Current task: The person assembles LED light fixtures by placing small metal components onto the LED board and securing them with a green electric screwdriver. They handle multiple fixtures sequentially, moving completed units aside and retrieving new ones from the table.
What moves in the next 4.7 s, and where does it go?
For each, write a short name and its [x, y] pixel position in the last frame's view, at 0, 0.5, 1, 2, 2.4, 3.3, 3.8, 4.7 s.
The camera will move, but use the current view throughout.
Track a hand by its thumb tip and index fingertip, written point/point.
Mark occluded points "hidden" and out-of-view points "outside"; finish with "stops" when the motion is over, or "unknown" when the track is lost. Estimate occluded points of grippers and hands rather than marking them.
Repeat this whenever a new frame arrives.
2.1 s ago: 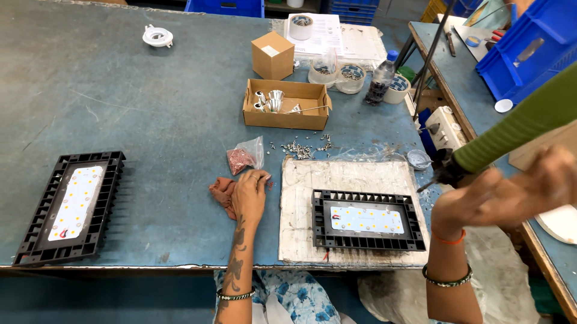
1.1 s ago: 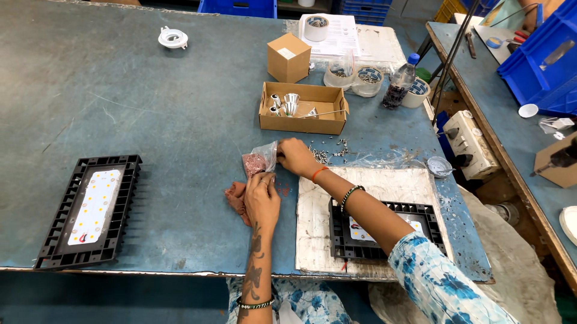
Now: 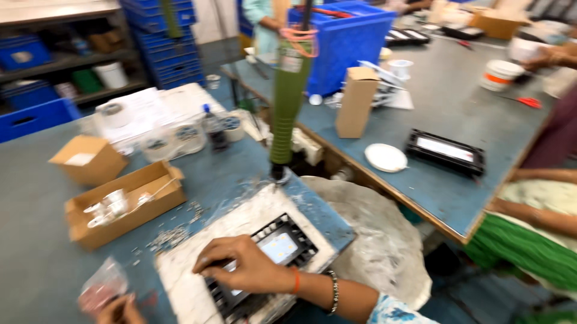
green electric screwdriver: [288, 103] [288, 103] [288, 103] [288, 103] [288, 103] [288, 103] [280, 121] [271, 172]
small metal screw: [196, 271] [220, 281] [223, 280] [225, 279] [231, 275] [228, 268] [225, 272] [239, 268]
small red washer: hidden hidden [220, 281] [222, 283] [225, 279] [227, 269] [224, 273] [238, 269]
left hand: [150, 293]/[145, 290] [204, 290]/[202, 282] [213, 283]/[204, 271] [218, 289]/[200, 275] [219, 288]/[208, 270] [222, 272]/[222, 266] [218, 276]/[218, 271] [233, 274]/[232, 269]
right hand: [208, 275]/[197, 272] [230, 279]/[227, 276] [229, 283]/[228, 270] [234, 278]/[224, 271] [237, 275]/[234, 271] [249, 257]/[244, 251] [308, 104]/[267, 105] [301, 167]/[251, 196]

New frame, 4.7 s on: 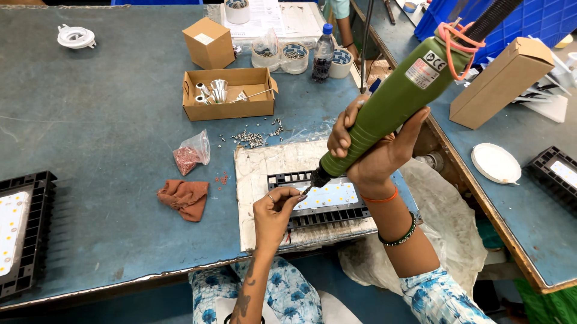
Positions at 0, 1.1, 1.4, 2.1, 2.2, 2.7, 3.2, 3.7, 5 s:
green electric screwdriver: [389, 108] [389, 109] [373, 113] [349, 121] [348, 121] [340, 118] [336, 111] [336, 121] [354, 142]
left hand: [297, 196]/[298, 192] [300, 198]/[299, 194] [300, 194]/[298, 190] [307, 202]/[297, 187] [307, 202]/[297, 187] [307, 201]/[295, 179] [313, 208]/[285, 163] [305, 195]/[281, 164] [280, 182]/[286, 170]
right hand: [435, 113]/[356, 127] [425, 120]/[353, 128] [409, 122]/[350, 118] [372, 133]/[323, 131] [371, 132]/[323, 130] [364, 131]/[317, 133] [364, 129]/[316, 129] [367, 138]/[321, 129] [393, 157]/[337, 148]

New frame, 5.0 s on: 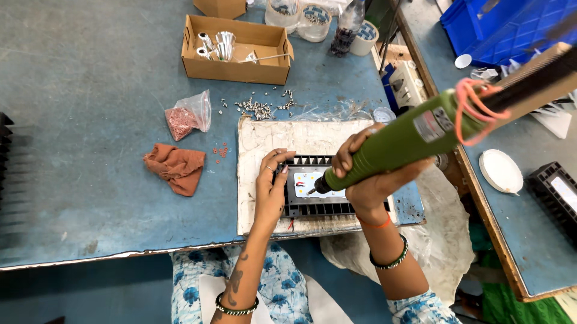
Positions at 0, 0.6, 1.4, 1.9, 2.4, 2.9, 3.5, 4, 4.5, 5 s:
green electric screwdriver: [401, 144] [408, 131] [415, 137] [383, 148] [366, 144] [438, 132] [471, 120] [480, 142] [474, 125] [458, 131]
left hand: [286, 168]/[293, 155] [281, 166]/[290, 156] [282, 170]/[292, 160] [280, 168]/[289, 157] [277, 165]/[285, 154] [283, 170]/[290, 160] [326, 194]/[324, 170] [362, 212]/[354, 186] [331, 191]/[305, 159] [290, 165]/[276, 145]
right hand: [436, 167]/[365, 143] [434, 159]/[364, 145] [450, 168]/[366, 153] [435, 173]/[358, 147] [415, 142]/[349, 137] [502, 153]/[402, 137] [519, 152]/[421, 138] [522, 181]/[418, 159] [516, 161]/[438, 129] [488, 162]/[415, 136]

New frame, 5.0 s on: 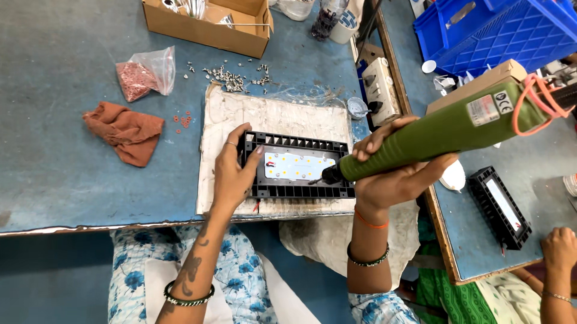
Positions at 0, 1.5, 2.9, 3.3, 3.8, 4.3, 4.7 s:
green electric screwdriver: [437, 132] [422, 146] [401, 150] [407, 165] [431, 129] [466, 139] [458, 139]
left hand: [260, 148]/[248, 125] [285, 151]/[277, 139] [286, 151]/[277, 139] [284, 143]/[275, 133] [286, 152]/[278, 140] [289, 152]/[282, 139] [290, 152]/[283, 138]
right hand: [460, 164]/[395, 132] [464, 181]/[381, 146] [453, 179]/[376, 147] [464, 200]/[388, 159] [464, 155]/[386, 130] [491, 169]/[418, 143] [489, 170]/[415, 143]

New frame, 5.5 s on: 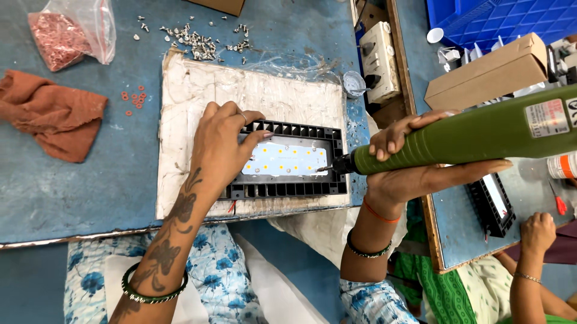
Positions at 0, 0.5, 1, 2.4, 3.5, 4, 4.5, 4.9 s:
green electric screwdriver: [473, 135] [449, 140] [421, 161] [477, 107] [465, 109] [472, 101] [425, 133] [422, 138]
left hand: [267, 133]/[261, 117] [268, 133]/[261, 117] [266, 121]/[260, 106] [266, 139]/[259, 121] [270, 136]/[264, 118] [270, 136]/[265, 118] [269, 132]/[265, 116] [270, 124]/[266, 108]
right hand: [507, 182]/[423, 123] [496, 176]/[416, 137] [465, 189]/[428, 141] [495, 146]/[418, 106] [506, 150]/[420, 108] [514, 145]/[429, 94] [470, 145]/[423, 125] [446, 177]/[439, 115]

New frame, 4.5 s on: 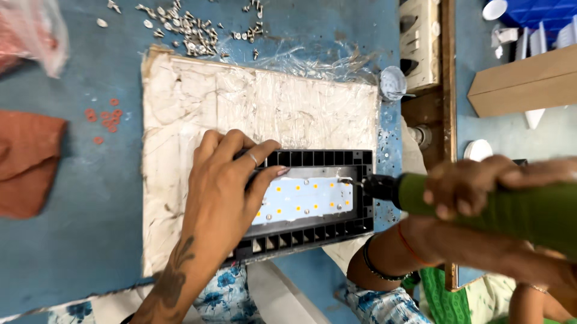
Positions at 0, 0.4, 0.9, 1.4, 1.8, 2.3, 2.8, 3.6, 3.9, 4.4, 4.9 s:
green electric screwdriver: [496, 207] [486, 208] outside outside [557, 196] [553, 211] [525, 215] [535, 283] [526, 275] [518, 281] [463, 259]
left hand: [279, 171]/[274, 146] [280, 161]/[276, 136] [253, 167]/[247, 134] [248, 164]/[254, 152] [249, 165]/[257, 154] [252, 169]/[259, 157] [248, 171]/[258, 155] [247, 171]/[257, 160] [247, 170]/[256, 160] [245, 169]/[257, 160] [241, 166]/[253, 156]
right hand: [569, 249]/[494, 195] [516, 276]/[519, 184] outside/[522, 167] outside/[485, 188] outside/[464, 177] outside/[472, 189] outside/[428, 190] outside/[439, 255] outside/[433, 248] outside/[415, 250] outside/[423, 238]

